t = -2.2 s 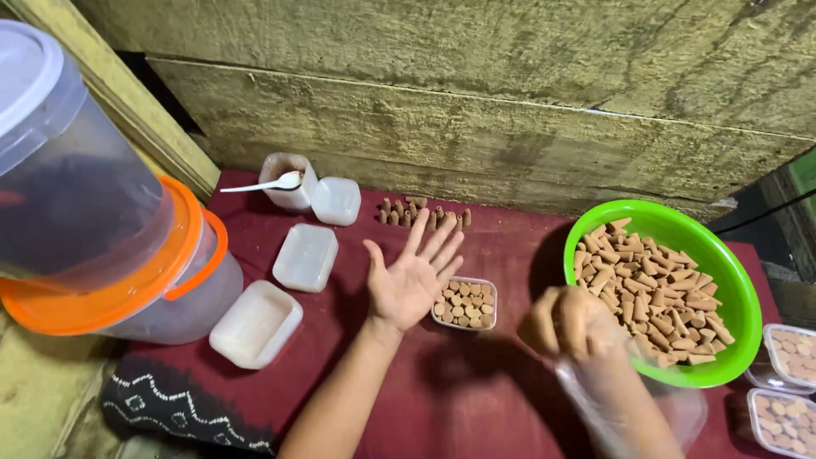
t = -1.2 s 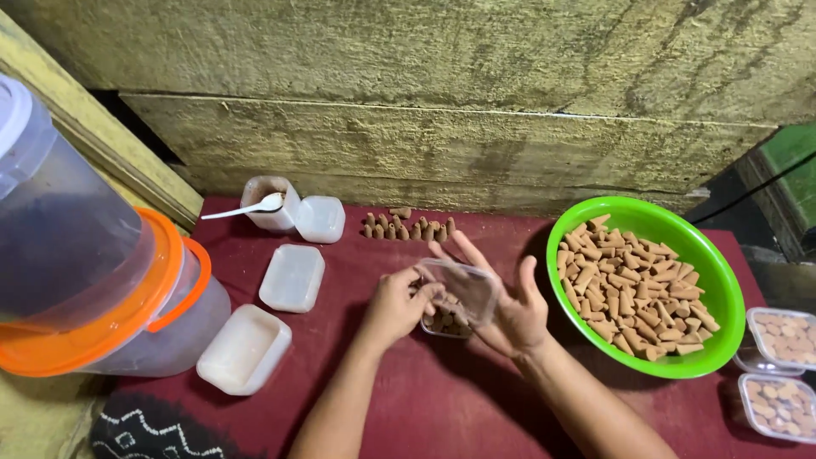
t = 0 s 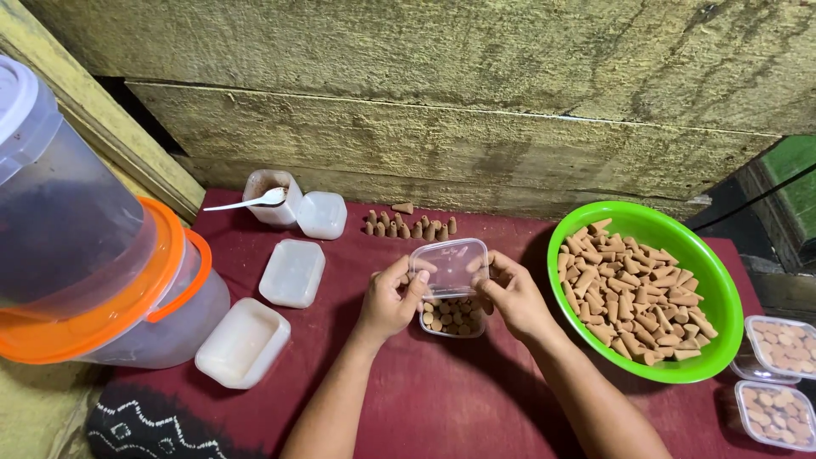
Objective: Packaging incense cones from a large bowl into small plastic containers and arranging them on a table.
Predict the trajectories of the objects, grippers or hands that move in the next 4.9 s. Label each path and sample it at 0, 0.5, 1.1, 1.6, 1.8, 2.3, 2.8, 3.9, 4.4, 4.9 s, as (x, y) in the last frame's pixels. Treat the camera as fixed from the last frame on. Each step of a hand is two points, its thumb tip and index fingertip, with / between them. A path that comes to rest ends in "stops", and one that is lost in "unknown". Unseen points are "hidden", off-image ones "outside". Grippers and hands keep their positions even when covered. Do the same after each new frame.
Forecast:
clear plastic lid: (449, 268) (452, 279) (451, 309) stops
left hand: (426, 275)/(436, 271) (426, 286)/(433, 274) (424, 303)/(438, 281) (438, 317)/(449, 281) (436, 318)/(449, 281) (444, 328)/(449, 278) (453, 345)/(450, 279) (442, 340)/(450, 280) stops
right hand: (474, 283)/(469, 269) (477, 272)/(469, 249) (478, 305)/(466, 286) (470, 316)/(457, 284) (470, 315)/(458, 284) (466, 323)/(459, 283) (458, 347)/(453, 290) (462, 342)/(444, 301) (464, 340)/(446, 301) (469, 335)/(450, 305)

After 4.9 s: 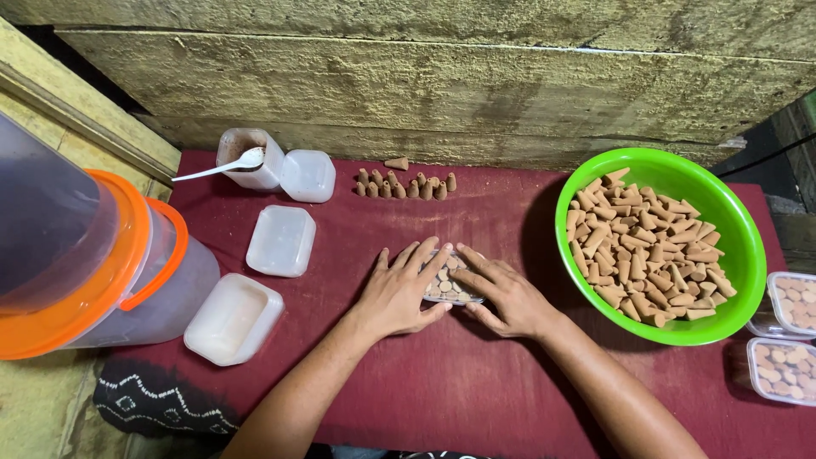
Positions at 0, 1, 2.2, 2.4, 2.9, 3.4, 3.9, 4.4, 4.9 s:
left hand: (441, 309)/(449, 247) (443, 309)/(452, 250) (454, 310)/(464, 260) (457, 309)/(465, 269) (458, 306)/(468, 279) (454, 303)/(478, 285) (451, 302)/(475, 283) (450, 301)/(477, 285) (459, 308)/(475, 259)
right hand: (468, 305)/(448, 273) (466, 305)/(453, 291) (464, 308)/(470, 239) (464, 314)/(470, 241) (466, 310)/(467, 245) (467, 311)/(467, 247) (473, 303)/(469, 246) stops

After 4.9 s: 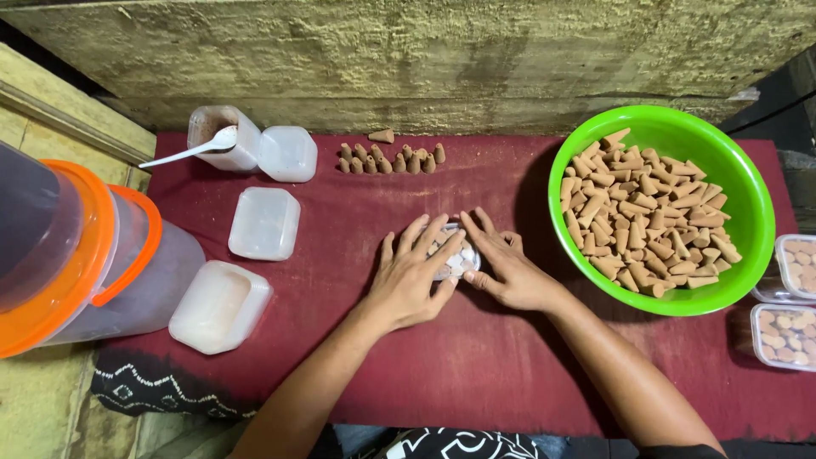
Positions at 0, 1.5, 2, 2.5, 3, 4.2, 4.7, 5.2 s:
clear plastic lid: (446, 251) (441, 219) (440, 210) (444, 202) (442, 200) (433, 257) (438, 249) (425, 239)
small clear container filled with incense cones: (446, 254) (441, 237) (441, 224) (443, 218) (442, 215) (433, 259) (437, 252) (425, 243)
left hand: (449, 287)/(464, 236) (438, 235)/(451, 222) (442, 216)/(450, 207) (450, 242)/(453, 196) (452, 236)/(450, 192) (426, 287)/(433, 214) (432, 285)/(442, 216) (445, 266)/(451, 220)
right hand: (464, 279)/(460, 217) (457, 256)/(456, 219) (449, 246)/(456, 203) (451, 238)/(459, 196) (453, 234)/(459, 187) (450, 253)/(447, 226) (455, 238)/(449, 215) (443, 268)/(457, 184)

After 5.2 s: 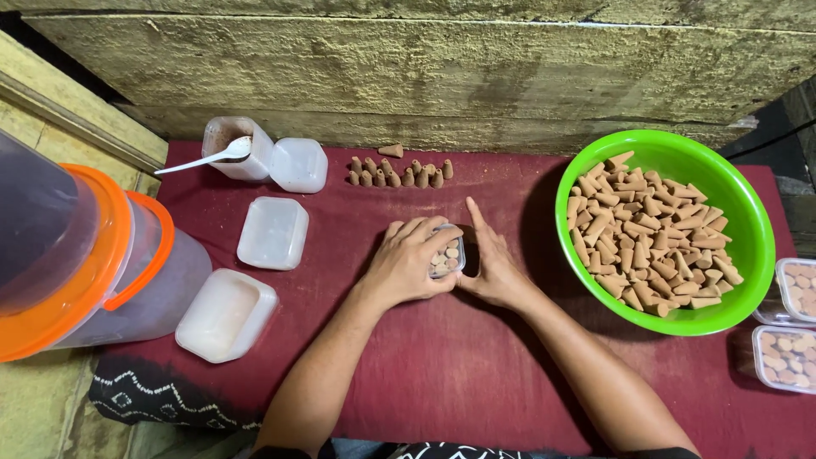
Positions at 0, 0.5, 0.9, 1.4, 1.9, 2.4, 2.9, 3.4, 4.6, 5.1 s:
clear plastic lid: (435, 250) (423, 237) (353, 217) (356, 254) stops
left hand: (455, 277)/(461, 232) (434, 236)/(428, 237) (348, 204)/(343, 183) (434, 280)/(427, 254) (437, 275)/(427, 255) (438, 276)/(426, 253) (435, 279)/(431, 250) (431, 278)/(441, 236) (427, 306)/(425, 206) (416, 307)/(413, 228)
right hand: (452, 279)/(468, 196) (445, 279)/(460, 208) (447, 285)/(449, 228) (435, 285)/(439, 260) (433, 279)/(437, 245) (431, 276)/(432, 244) (433, 281)/(443, 213) (437, 282)/(441, 222) (460, 290)/(481, 210) (471, 288)/(496, 221)

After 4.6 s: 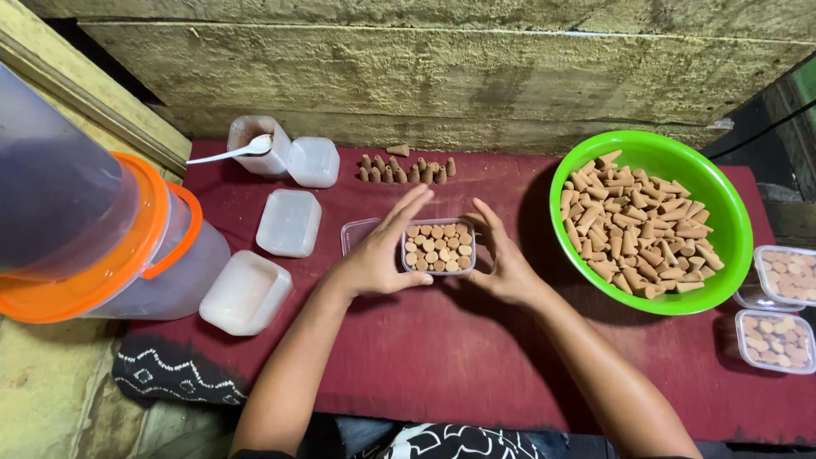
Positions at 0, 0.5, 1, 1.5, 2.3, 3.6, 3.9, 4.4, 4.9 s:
clear plastic lid: (363, 245) (363, 245) (363, 245) (363, 245) (363, 245) (421, 226) (446, 229) (453, 249) (452, 263)
small clear container filled with incense cones: (439, 247) (445, 251) (445, 246) (442, 261) (449, 267) stops
left hand: (430, 284)/(430, 192) (420, 288)/(418, 214) (413, 239)/(418, 217) (431, 263)/(442, 230) (441, 299)/(443, 241) (422, 222)/(421, 212) (446, 224)/(447, 213) (423, 261)/(430, 255) (430, 294)/(423, 275)
right hand: (461, 274)/(479, 199) (471, 274)/(493, 210) (446, 285)/(479, 232) (458, 296)/(468, 280) (459, 296)/(458, 238) (473, 252)/(469, 213) (459, 229)/(458, 214) (485, 253)/(474, 244) (483, 269)/(468, 256)

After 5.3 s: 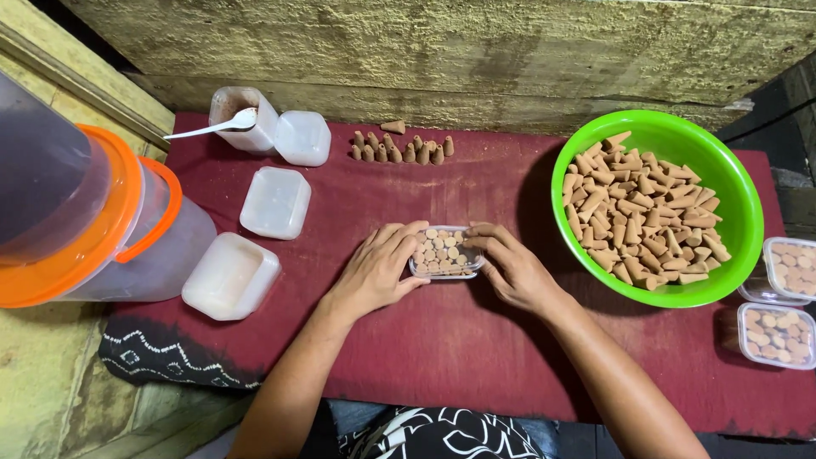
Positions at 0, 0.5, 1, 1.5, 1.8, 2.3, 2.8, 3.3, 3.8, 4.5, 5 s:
clear plastic lid: (445, 251) (446, 255) (448, 255) (446, 252) (445, 252) (447, 254) (446, 254) (449, 267) (453, 222) (445, 221) (440, 213)
small clear container filled with incense cones: (445, 256) (445, 256) (445, 256) (445, 256) (445, 256) (445, 256) (446, 257) (449, 272) (453, 228) (441, 236) (438, 233)
left hand: (422, 285)/(412, 258) (422, 287)/(437, 229) (422, 285)/(438, 227) (424, 276)/(444, 231) (426, 272)/(451, 237) (428, 264)/(437, 221) (429, 268)/(408, 210) (428, 245)/(434, 224) (419, 195)/(440, 188) (423, 218)/(436, 208) (416, 210)/(430, 207)
right hand: (476, 258)/(463, 245) (472, 274)/(464, 249) (471, 285)/(465, 253) (470, 275)/(457, 247) (469, 278)/(452, 253) (478, 278)/(467, 259) (467, 274)/(473, 228) (466, 272)/(460, 237) (484, 210)/(470, 183) (433, 226)/(444, 208) (436, 223)/(442, 200)

